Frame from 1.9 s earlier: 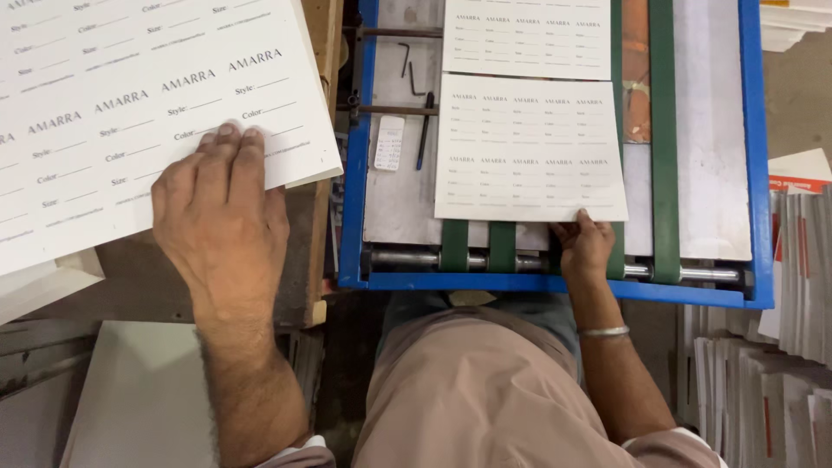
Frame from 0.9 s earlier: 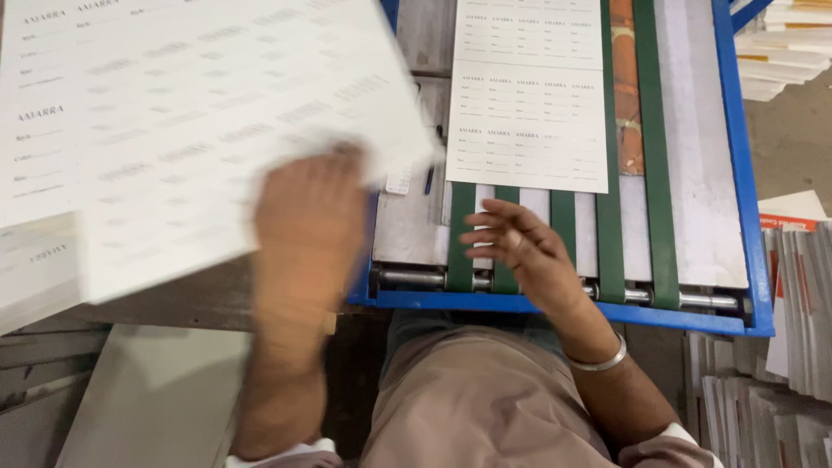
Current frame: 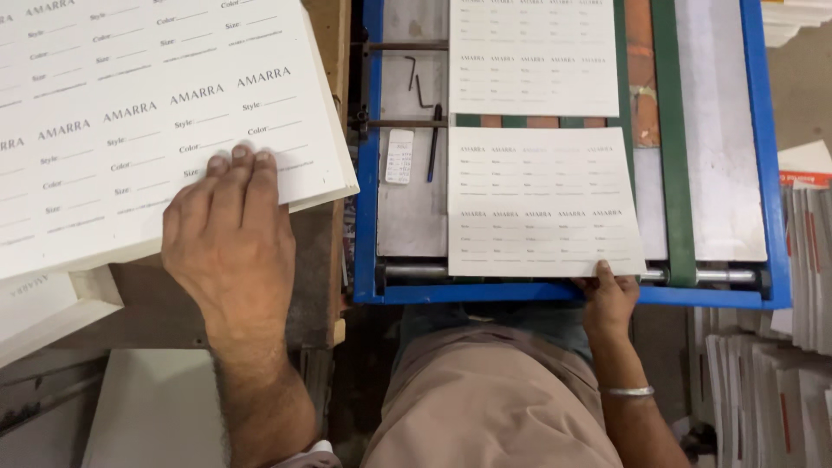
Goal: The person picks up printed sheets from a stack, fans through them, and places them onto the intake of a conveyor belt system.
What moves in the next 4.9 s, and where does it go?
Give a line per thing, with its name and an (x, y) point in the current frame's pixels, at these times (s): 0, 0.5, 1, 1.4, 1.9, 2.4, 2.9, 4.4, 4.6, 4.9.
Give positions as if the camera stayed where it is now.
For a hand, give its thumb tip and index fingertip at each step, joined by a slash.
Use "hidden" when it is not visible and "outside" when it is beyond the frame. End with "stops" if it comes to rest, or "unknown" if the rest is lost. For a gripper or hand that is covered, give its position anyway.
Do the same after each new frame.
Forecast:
white printed label sheet: (542, 203) (532, 189) (536, 171) (536, 171) (536, 171) (536, 171) (536, 171) hidden hidden hidden
white printed label sheet: (156, 114) (146, 135) (125, 148) (104, 165) (294, 223) (536, 157) (532, 184) (543, 51) stops
white printed label sheet: hidden hidden hidden hidden (26, 165) (120, 138) (129, 109) (466, 160) (539, 160) (540, 206)
white printed label sheet: hidden hidden hidden hidden hidden hidden hidden (123, 132) (105, 106) (110, 107)
left hand: (268, 190)/(259, 167) (265, 194)/(262, 184) (265, 206)/(256, 195) (260, 224)/(253, 202) (439, 271)/(440, 229) (291, 213)/(261, 173) (259, 188)/(260, 179) (391, 247)/(347, 195) (284, 193)/(248, 150) (254, 174)/(244, 159)
right hand: (603, 262)/(604, 253) (577, 217)/(573, 211) (580, 232)/(568, 232) (548, 248)/(537, 243) (473, 258)/(450, 232) (601, 209)/(603, 201) (590, 241)/(585, 234) (563, 197)/(556, 193) (599, 202)/(595, 201) (591, 251)/(591, 242)

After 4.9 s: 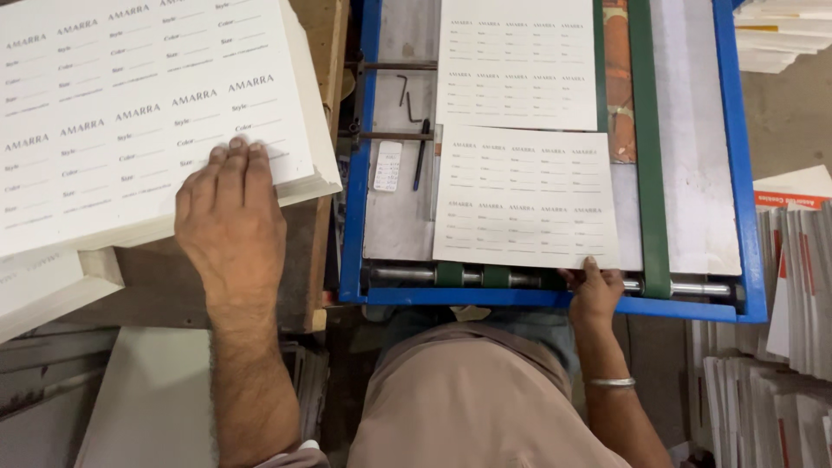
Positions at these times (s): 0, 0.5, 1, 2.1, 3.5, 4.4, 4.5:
white printed label sheet: (524, 198) (524, 164) (511, 18) (511, 18) (511, 18) hidden hidden
white printed label sheet: (137, 101) (145, 110) (137, 109) (519, 151) (512, 29) stops
white printed label sheet: hidden hidden hidden (128, 101) (129, 107) (512, 150) (523, 163)
left hand: (262, 167)/(253, 153) (262, 175)/(259, 166) (262, 192)/(252, 166) (271, 168)/(255, 128) (252, 202)/(237, 161) (265, 177)/(254, 145) (266, 179)/(259, 154)
right hand: (589, 256)/(590, 248) (582, 218)/(575, 215) (581, 222)/(575, 220) (585, 204)/(583, 203) (547, 221)/(538, 218) (596, 203)/(593, 202) (605, 217)/(603, 213)

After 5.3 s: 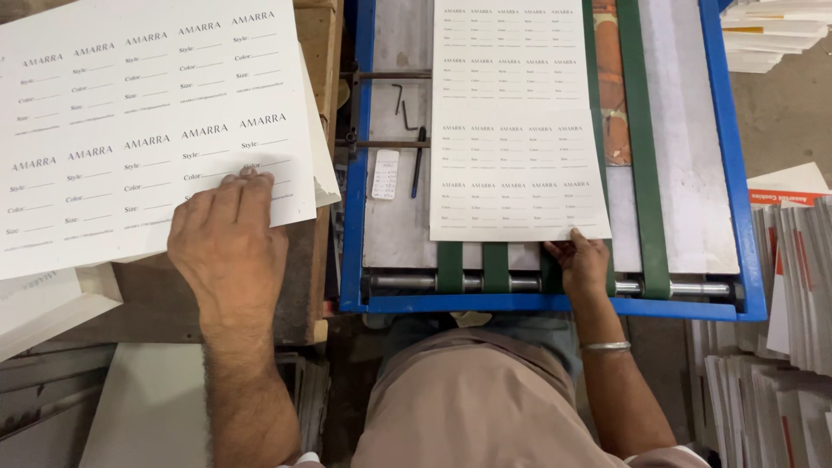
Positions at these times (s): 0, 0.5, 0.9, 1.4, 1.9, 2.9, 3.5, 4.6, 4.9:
white printed label sheet: (517, 173) (516, 145) (516, 145) (516, 145) (516, 145) (516, 145) hidden hidden hidden
white printed label sheet: (150, 124) (144, 128) (297, 193) (509, 161) (517, 198) (516, 132) stops
white printed label sheet: hidden hidden (83, 138) (127, 115) (157, 117) (146, 130) (379, 156) (513, 170) (489, 144)
white printed label sheet: hidden hidden hidden hidden hidden hidden (122, 126) (164, 121) (154, 132)
left hand: (263, 201)/(261, 178) (266, 212)/(257, 182) (457, 259)/(450, 207) (277, 189)/(253, 148) (265, 189)/(265, 179) (261, 205)/(257, 177) (401, 249)/(379, 204) (258, 197)/(259, 173) (258, 198)/(259, 179)
right hand: (577, 228)/(569, 225) (574, 228)/(563, 226) (484, 253)/(462, 221) (596, 207)/(597, 214) (587, 266)/(584, 262) (559, 228)/(549, 224) (530, 207)/(517, 201) (586, 231)/(581, 227) (579, 232)/(569, 230)

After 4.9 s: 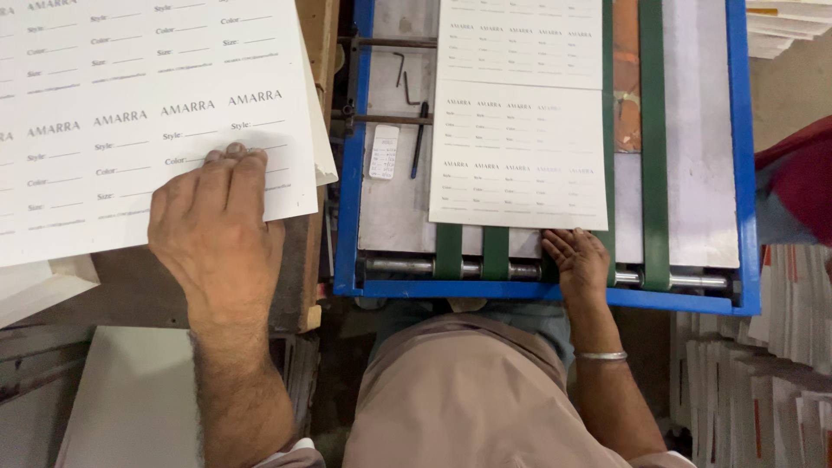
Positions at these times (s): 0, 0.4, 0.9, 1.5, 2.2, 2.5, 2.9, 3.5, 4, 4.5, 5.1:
white printed label sheet: (130, 104) (117, 111) (247, 141) (529, 147) (520, 167) (518, 149) (504, 58) (504, 58) (504, 58) (504, 58) hidden
white printed label sheet: hidden hidden outside (93, 106) (133, 89) (134, 98) (86, 132) (425, 129) (524, 194) (513, 173) (513, 126)
white printed label sheet: hidden hidden hidden hidden hidden hidden hidden (80, 139) (87, 113) (141, 103) (144, 104)
left hand: (249, 183)/(250, 162) (252, 193)/(253, 163) (397, 211)/(383, 156) (234, 163)/(224, 137) (258, 167)/(247, 153) (261, 193)/(234, 158) (232, 203)/(217, 159) (341, 190)/(283, 127) (265, 161)/(241, 140) (256, 163)/(254, 157) (256, 186)/(229, 148)
right hand: (580, 228)/(569, 225) (571, 214)/(564, 209) (483, 224)/(464, 195) (602, 205)/(603, 194) (578, 228)/(573, 223) (576, 218)/(564, 221) (535, 216)/(524, 210) (555, 176)/(553, 166) (596, 244)/(601, 236) (573, 232)/(567, 230) (571, 228)/(559, 227)

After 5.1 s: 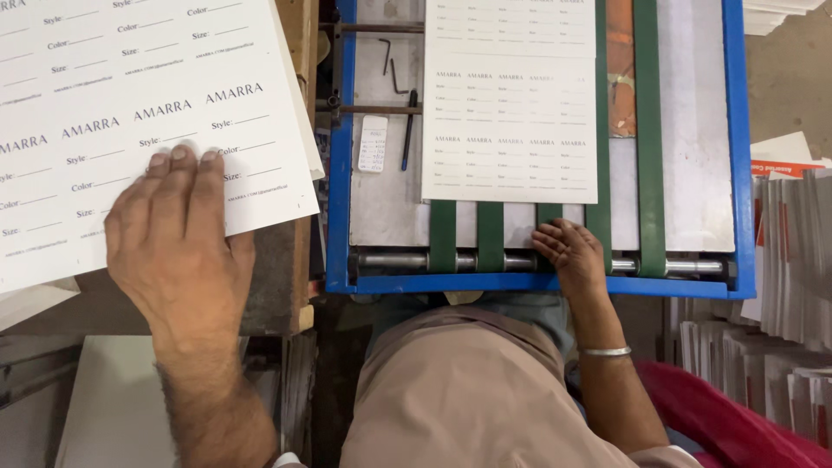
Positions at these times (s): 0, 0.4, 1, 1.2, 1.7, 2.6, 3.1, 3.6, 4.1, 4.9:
white printed label sheet: (117, 110) (96, 103) (480, 110) (526, 148) (516, 178) (509, 118) (509, 118) (509, 118) (509, 118) hidden
white printed label sheet: hidden hidden (99, 101) (96, 86) (117, 100) (100, 109) (247, 148) (522, 150) (512, 182) (501, 35)
white printed label sheet: hidden hidden hidden hidden hidden hidden outside (98, 103) (120, 107) (108, 109)
left hand: (244, 192)/(213, 154) (204, 187)/(195, 132) (271, 174)/(228, 133) (226, 175)/(215, 142) (241, 173)/(236, 162) (211, 213)/(191, 155) (426, 255)/(401, 189) (221, 175)/(213, 137) (222, 175)/(224, 164) (240, 212)/(227, 169)
right hand: (568, 219)/(556, 218) (518, 203)/(499, 190) (573, 177)/(573, 172) (595, 201)/(598, 191) (575, 237)/(569, 231) (566, 215)/(555, 210) (456, 215)/(435, 195) (597, 201)/(595, 191) (573, 245)/(567, 243) (556, 218)/(542, 215)

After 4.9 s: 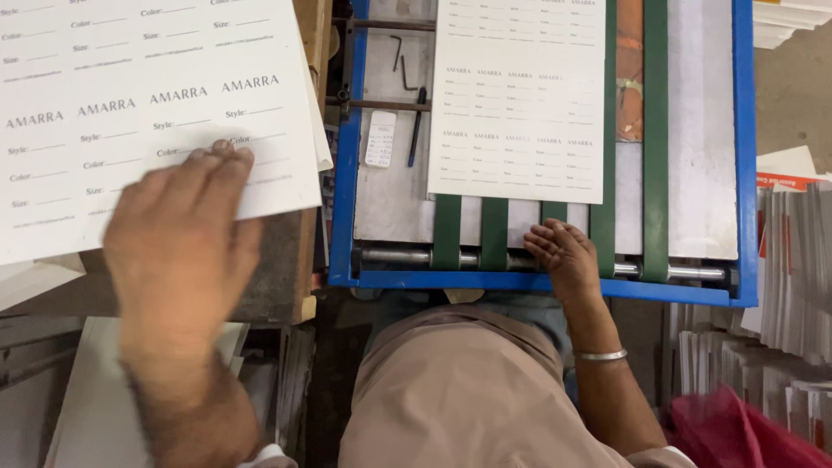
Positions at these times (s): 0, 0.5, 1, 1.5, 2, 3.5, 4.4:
white printed label sheet: (127, 91) (306, 116) (531, 140) (518, 183) (521, 148) (510, 27) (510, 27)
white printed label sheet: hidden (29, 109) (105, 75) (142, 77) (137, 84) (534, 137) (518, 148)
white printed label sheet: hidden hidden hidden hidden hidden (111, 91) (136, 88)
left hand: (250, 201)/(240, 157) (457, 247)/(444, 185) (246, 154)/(234, 118) (253, 170)/(249, 138) (265, 170)/(256, 152) (244, 169)/(237, 137) (238, 164)/(239, 139)
right hand: (560, 222)/(546, 219) (483, 213)/(468, 202) (596, 200)/(593, 194) (574, 254)/(568, 246) (570, 215)/(558, 215) (601, 203)/(600, 195) (571, 212)/(560, 210)

